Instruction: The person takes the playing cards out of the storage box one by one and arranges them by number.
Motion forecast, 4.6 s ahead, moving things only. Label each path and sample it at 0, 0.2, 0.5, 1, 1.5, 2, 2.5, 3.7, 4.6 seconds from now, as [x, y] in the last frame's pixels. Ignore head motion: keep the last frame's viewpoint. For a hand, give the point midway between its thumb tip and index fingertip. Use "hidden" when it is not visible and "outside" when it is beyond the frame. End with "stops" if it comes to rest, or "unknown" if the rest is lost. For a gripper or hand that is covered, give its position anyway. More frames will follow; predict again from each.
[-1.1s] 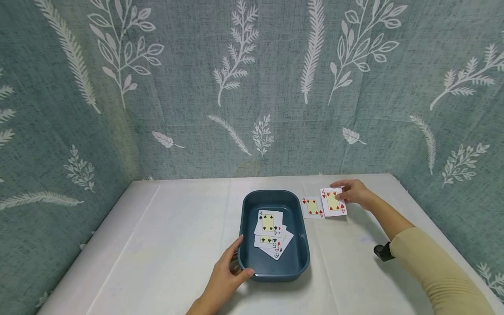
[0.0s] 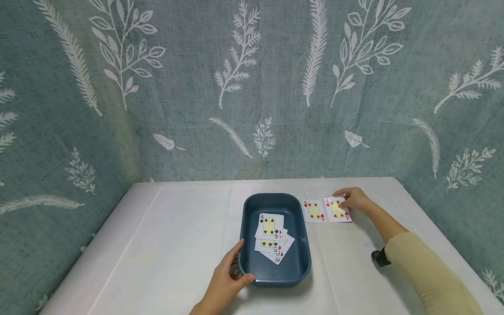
right hand: [328, 201] [329, 202] [329, 203] [329, 203] [328, 201] [319, 197] [307, 193] [272, 199] [262, 215]

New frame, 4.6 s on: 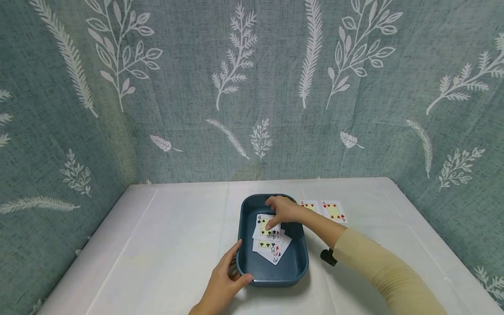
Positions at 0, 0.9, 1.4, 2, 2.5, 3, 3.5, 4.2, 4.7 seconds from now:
four of spades playing card: [267, 227] [264, 230] [263, 231] [259, 227] [264, 220] [275, 211] [290, 202] [309, 197] [327, 197]
right hand: [259, 215] [257, 227] [256, 224] [252, 216] [256, 209] [266, 199] [280, 190] [300, 186] [318, 185]

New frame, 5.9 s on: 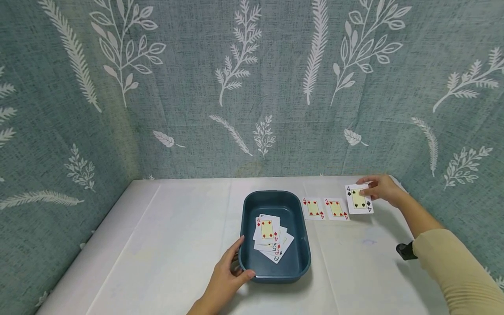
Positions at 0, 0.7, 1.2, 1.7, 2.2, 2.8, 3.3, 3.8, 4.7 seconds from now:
four of spades playing card: [359, 199] [362, 206] [361, 207] stops
right hand: [350, 188] [351, 196] [350, 198] [351, 200] [353, 199] [341, 194] [333, 192] [322, 193] [295, 200]

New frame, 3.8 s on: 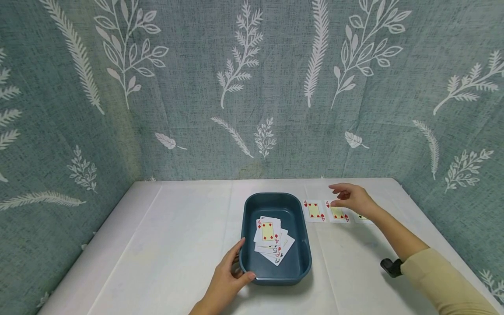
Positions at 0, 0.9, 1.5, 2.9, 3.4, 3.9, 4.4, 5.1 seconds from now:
right hand: [323, 195] [296, 202] [276, 209] [260, 228] [262, 229] [260, 225] [259, 221] [261, 216]

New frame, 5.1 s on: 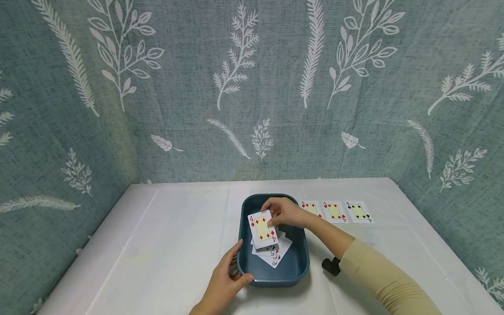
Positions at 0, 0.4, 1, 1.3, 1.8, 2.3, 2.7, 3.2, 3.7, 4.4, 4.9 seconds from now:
four of diamonds playing card: [263, 229] [270, 221] [290, 209] [302, 206] [317, 203] [333, 198] [346, 198] [363, 198] [381, 200] [390, 209] [386, 209]
right hand: [258, 217] [266, 209] [285, 199] [297, 195] [313, 192] [330, 187] [342, 187] [359, 189] [373, 191] [386, 199] [381, 201]

